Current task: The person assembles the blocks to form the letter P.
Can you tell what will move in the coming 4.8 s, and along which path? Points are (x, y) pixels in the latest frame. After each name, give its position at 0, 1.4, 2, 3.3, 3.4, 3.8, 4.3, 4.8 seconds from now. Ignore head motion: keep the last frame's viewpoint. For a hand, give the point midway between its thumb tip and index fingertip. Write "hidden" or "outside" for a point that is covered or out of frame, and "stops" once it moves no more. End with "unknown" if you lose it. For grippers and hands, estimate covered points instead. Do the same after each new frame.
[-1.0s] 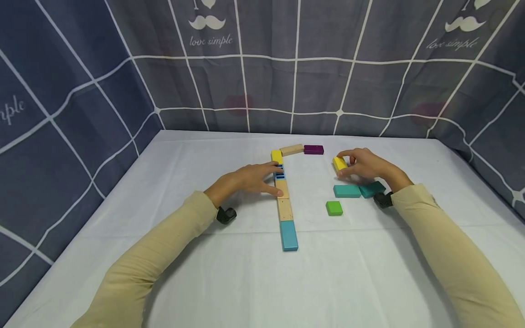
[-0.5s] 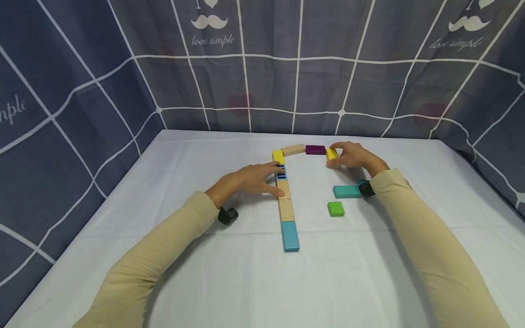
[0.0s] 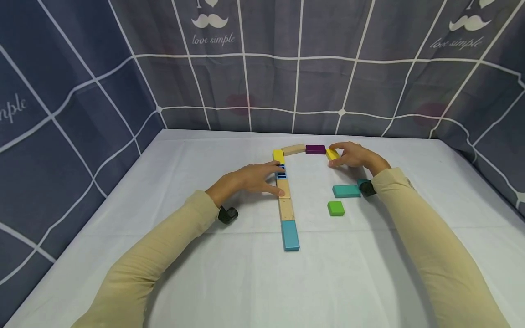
teal rectangular block: (362, 183) (363, 182) (333, 167) (328, 168) stops
teal rectangular block: (346, 190) (346, 190) (346, 190) (346, 190) (346, 190) (346, 190) (333, 189) (311, 170)
right hand: (329, 155) (362, 184) (333, 173) (328, 170) (328, 170) (332, 183) (334, 194) (312, 176)

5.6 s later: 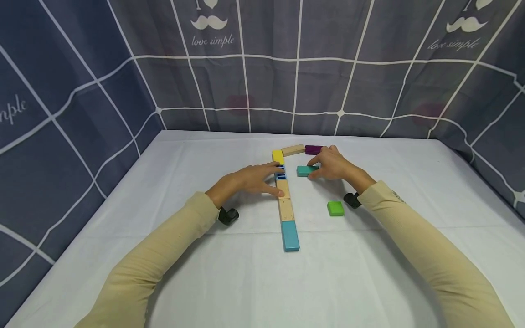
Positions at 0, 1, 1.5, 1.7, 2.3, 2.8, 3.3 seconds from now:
green square block: (336, 209) (336, 209) (336, 209) (334, 208) (301, 177) (293, 169) (293, 170)
right hand: (308, 173) (308, 174) (330, 206) (333, 212) (300, 181) (292, 173) (291, 173)

